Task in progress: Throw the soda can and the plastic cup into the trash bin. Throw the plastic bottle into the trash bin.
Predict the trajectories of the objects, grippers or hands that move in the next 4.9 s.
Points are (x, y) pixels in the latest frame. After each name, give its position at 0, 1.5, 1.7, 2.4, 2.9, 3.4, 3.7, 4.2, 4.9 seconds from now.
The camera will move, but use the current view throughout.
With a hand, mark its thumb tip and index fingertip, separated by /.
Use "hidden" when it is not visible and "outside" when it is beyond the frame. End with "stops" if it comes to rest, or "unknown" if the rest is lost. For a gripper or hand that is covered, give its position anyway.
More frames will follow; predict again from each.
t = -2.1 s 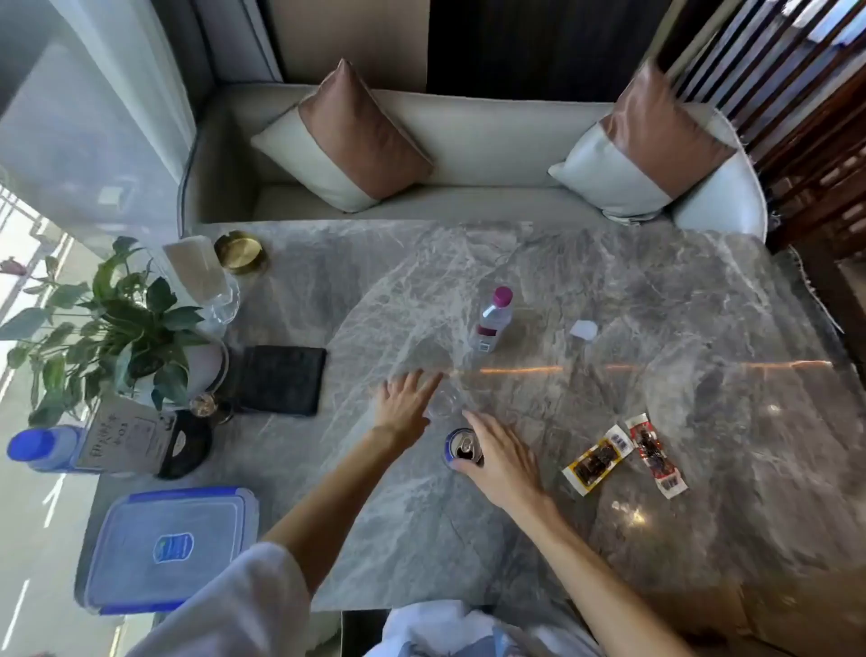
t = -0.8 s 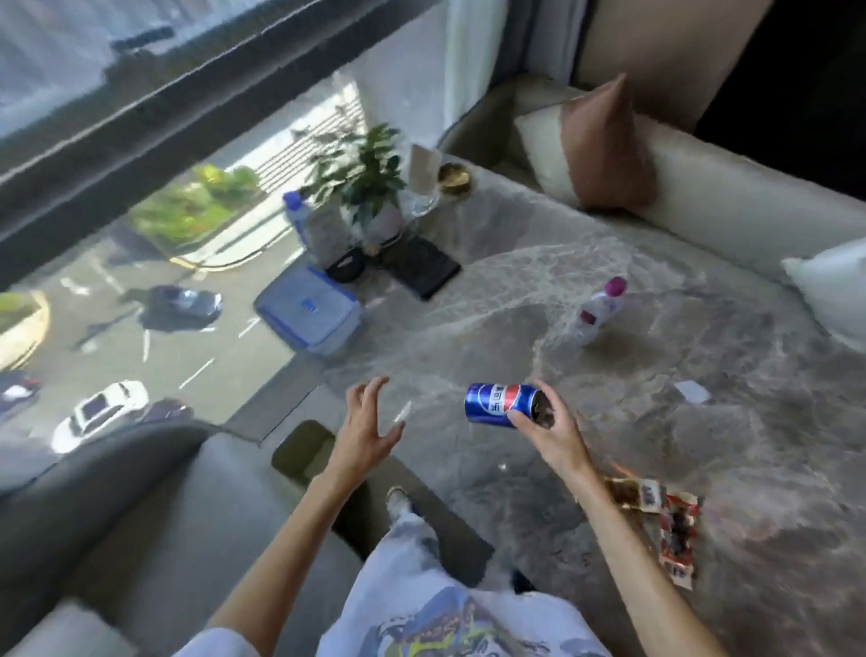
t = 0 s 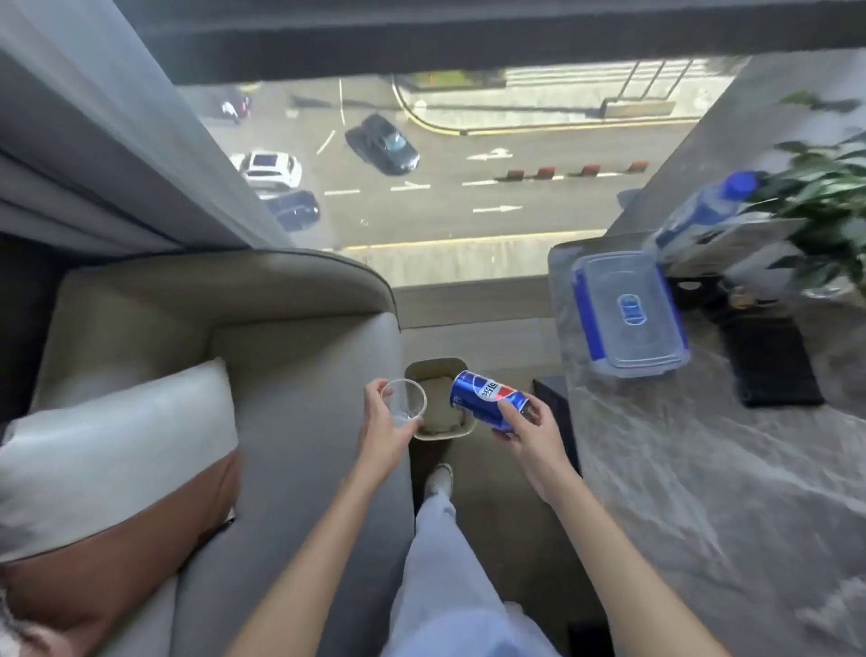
blue Pepsi can: (489, 401) (445, 417) stops
clear plastic bottle with magenta cap: outside outside outside outside outside outside outside outside (468, 306)
left hand: (421, 420)/(389, 386) (431, 397)/(433, 391) (432, 404)/(434, 399) (848, 627)/(855, 601) outside outside outside outside (413, 260)/(409, 292)
right hand: (500, 405)/(514, 398) (446, 401)/(455, 387) (449, 410)/(457, 399) outside outside outside outside outside (518, 288)/(511, 293)

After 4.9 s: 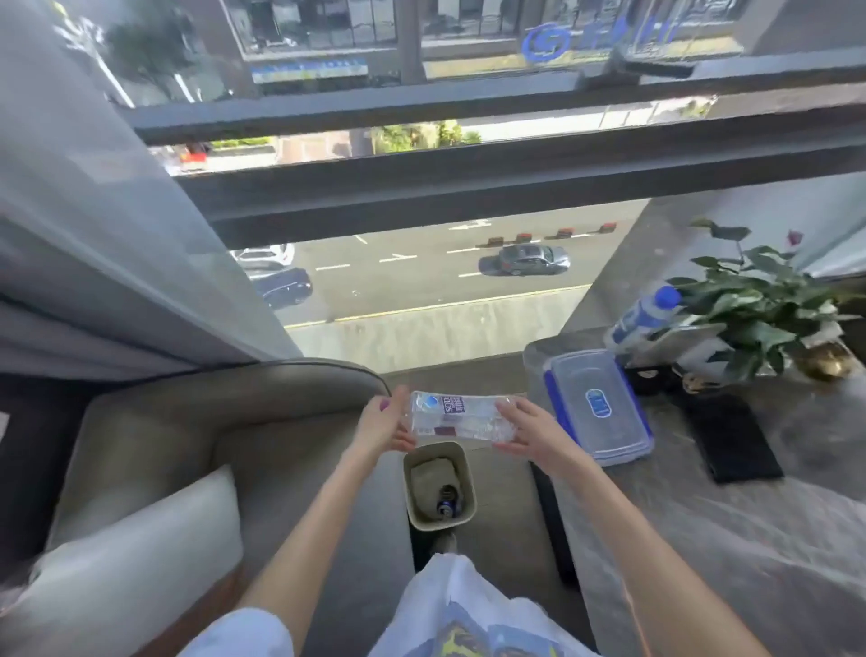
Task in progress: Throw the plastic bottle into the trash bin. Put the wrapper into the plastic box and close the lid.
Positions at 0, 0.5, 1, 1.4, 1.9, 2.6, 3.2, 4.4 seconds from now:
clear plastic bottle with magenta cap: (455, 416) (452, 455) (455, 495) (451, 501) (441, 494) (433, 485) (433, 485) hidden
left hand: (405, 385)/(403, 410) (411, 434)/(411, 450) (421, 479)/(421, 487) (427, 484)/(427, 486) (421, 468)/(423, 475) (424, 478)/(425, 478) (516, 565)/(512, 557) outside
right hand: (495, 404)/(490, 405) (481, 437)/(478, 440) (475, 477)/(481, 475) (469, 487)/(472, 490) (456, 483)/(461, 490) (455, 483)/(463, 471) (556, 575)/(559, 559) outside

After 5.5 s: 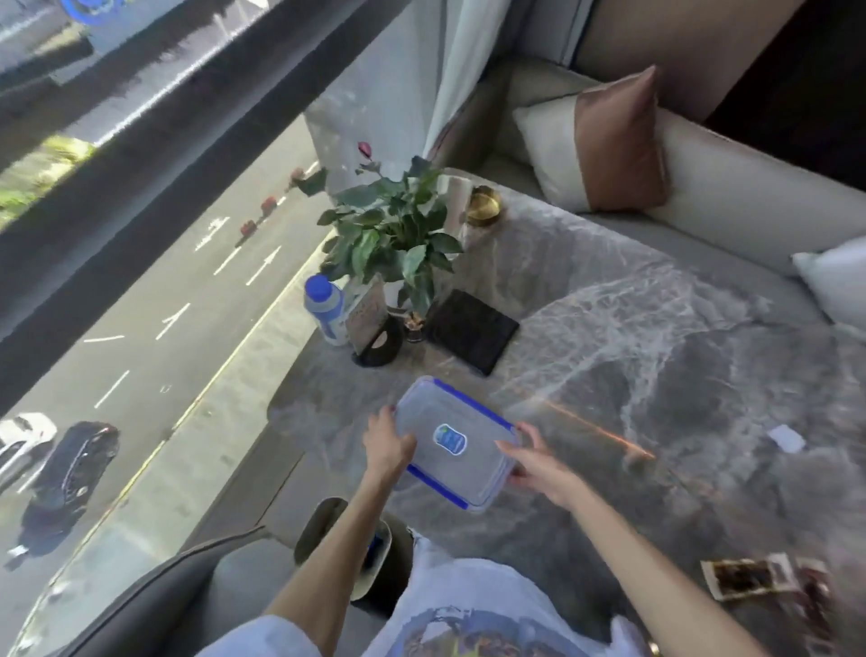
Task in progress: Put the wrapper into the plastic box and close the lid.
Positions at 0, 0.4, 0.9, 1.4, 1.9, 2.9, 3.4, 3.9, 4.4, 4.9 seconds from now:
clear plastic box with blue latches: (451, 444) (633, 507) (644, 523) (641, 515) (638, 518) (644, 529) (644, 529) (636, 521) stops
clear plastic lid with blue label: (451, 439) (630, 502) (636, 516) (632, 505) (627, 507) (623, 459) (533, 429) (546, 478) (550, 484) (550, 484)
left hand: (410, 440)/(398, 416) (610, 471)/(613, 438) (625, 490)/(599, 462) (611, 499)/(606, 497) (582, 504)/(597, 513) (607, 426)/(615, 464) (528, 423)/(527, 408) (521, 488)/(521, 463) (605, 485)/(594, 444) (755, 577)/(741, 555)
right hand: (495, 440)/(509, 429) (668, 554)/(683, 546) (693, 565)/(705, 558) (695, 532)/(679, 526) (701, 532)/(679, 528) (679, 489)/(695, 460) (645, 512)/(687, 498) (659, 585)/(664, 570) (736, 576)/(731, 576) (850, 633)/(852, 623)

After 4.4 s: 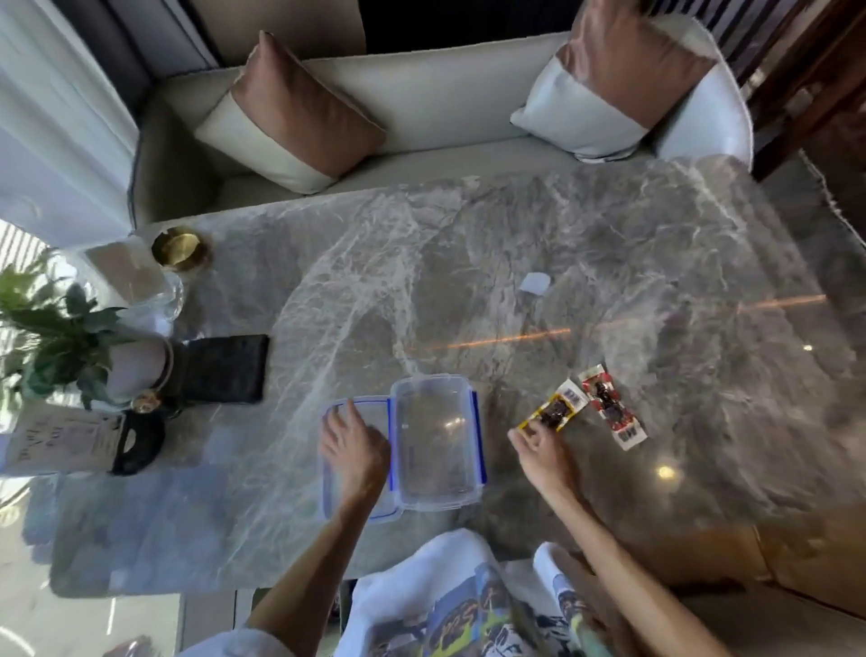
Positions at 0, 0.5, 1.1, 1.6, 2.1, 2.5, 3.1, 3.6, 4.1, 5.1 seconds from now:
yellow snack wrapper: (555, 409) (557, 410) (552, 416) (517, 412) (424, 463) hidden hidden hidden hidden hidden
red snack wrapper: (612, 406) (607, 402) (619, 424) (540, 415) (450, 416) (429, 439) (439, 442) (432, 426) (436, 433) (436, 439)
left hand: (368, 437)/(347, 406) (546, 417)/(536, 404) (564, 436)/(540, 423) (552, 426)/(559, 421) (437, 442)/(440, 422) (416, 391)/(414, 386) (432, 418)/(452, 387) (441, 418)/(423, 412) (445, 436)/(435, 421) (306, 491)/(318, 478)
right hand: (512, 433)/(521, 431) (627, 410)/(631, 399) (623, 435)/(625, 430) (553, 429)/(554, 422) (458, 393)/(459, 395) (447, 458)/(452, 463) (438, 454)/(440, 451) (442, 414)/(433, 420) (445, 411)/(440, 426) (321, 478)/(337, 451)

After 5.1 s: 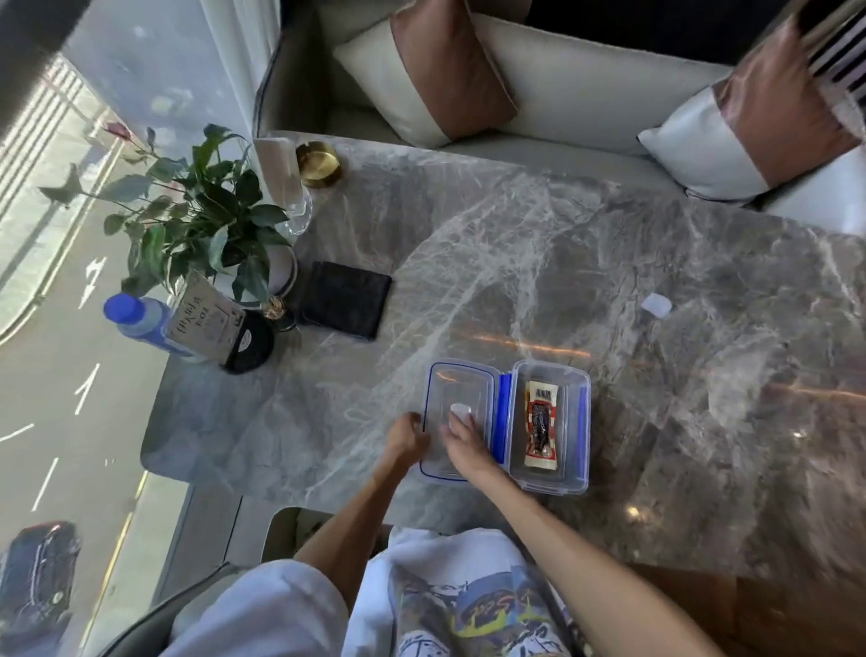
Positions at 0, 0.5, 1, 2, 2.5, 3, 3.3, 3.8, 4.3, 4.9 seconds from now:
clear plastic lid with blue label: (459, 419) (453, 376) (552, 412) (544, 423) (542, 422) (543, 421) (542, 421) (544, 420) (545, 421) (551, 420)
left hand: (421, 440)/(428, 431) (438, 424)/(456, 389) (526, 436)/(520, 430) (520, 438)/(505, 439) (516, 432)/(503, 426) (521, 429)/(513, 425) (517, 422)/(506, 419) (516, 422)/(513, 414) (514, 422)/(512, 416) (543, 463)/(543, 473)
right hand: (441, 432)/(450, 410) (459, 370)/(469, 355) (582, 422)/(590, 406) (583, 436)/(591, 418) (582, 434)/(590, 417) (572, 432)/(606, 416) (571, 432)/(602, 414) (570, 431)/(597, 422) (575, 429)/(585, 428) (550, 370)/(552, 347)

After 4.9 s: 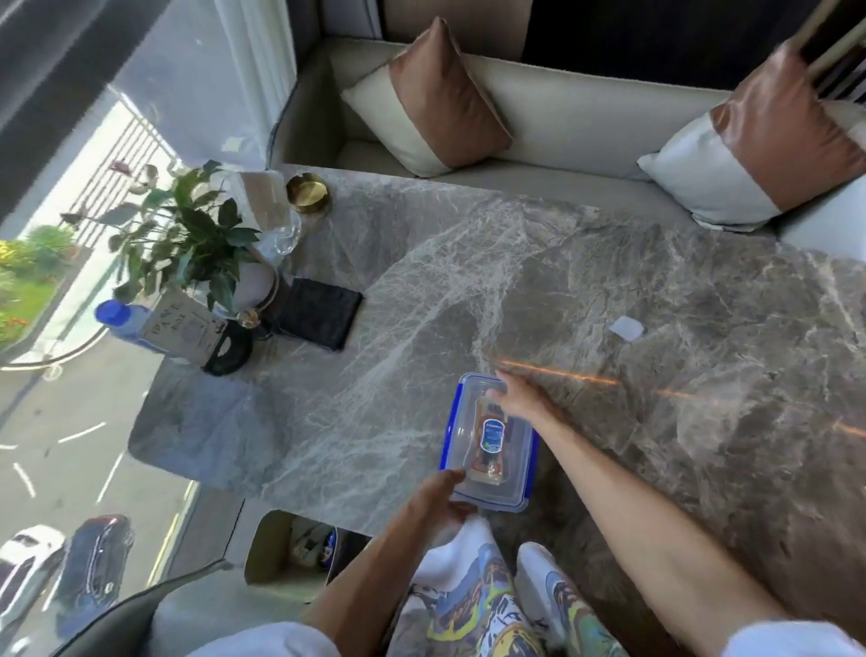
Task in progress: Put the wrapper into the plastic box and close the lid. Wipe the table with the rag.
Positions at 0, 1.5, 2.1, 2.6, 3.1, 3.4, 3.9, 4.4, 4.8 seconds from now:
clear plastic box with blue latches: (490, 444) (198, 436) (191, 427) stops
clear plastic lid with blue label: (491, 436) (192, 431) (183, 423) stops
red snack wrapper: (489, 442) (213, 428) (203, 429) (193, 429) (188, 431) (188, 429) (189, 426) stops
left hand: (471, 476)/(471, 486) (165, 479)/(165, 481) (122, 410)/(141, 395) (116, 412)/(78, 395) (145, 437)/(157, 450) (169, 428)/(152, 406) (196, 413)/(180, 393) (273, 335)/(280, 338) (292, 340)/(280, 335)
right hand: (490, 386)/(500, 364) (210, 396)/(214, 387) (207, 447)/(238, 436) (216, 435)/(256, 399) (203, 410)/(215, 370) (207, 428)/(202, 404) (248, 397)/(245, 387) (346, 306)/(347, 305) (330, 303)/(340, 284)

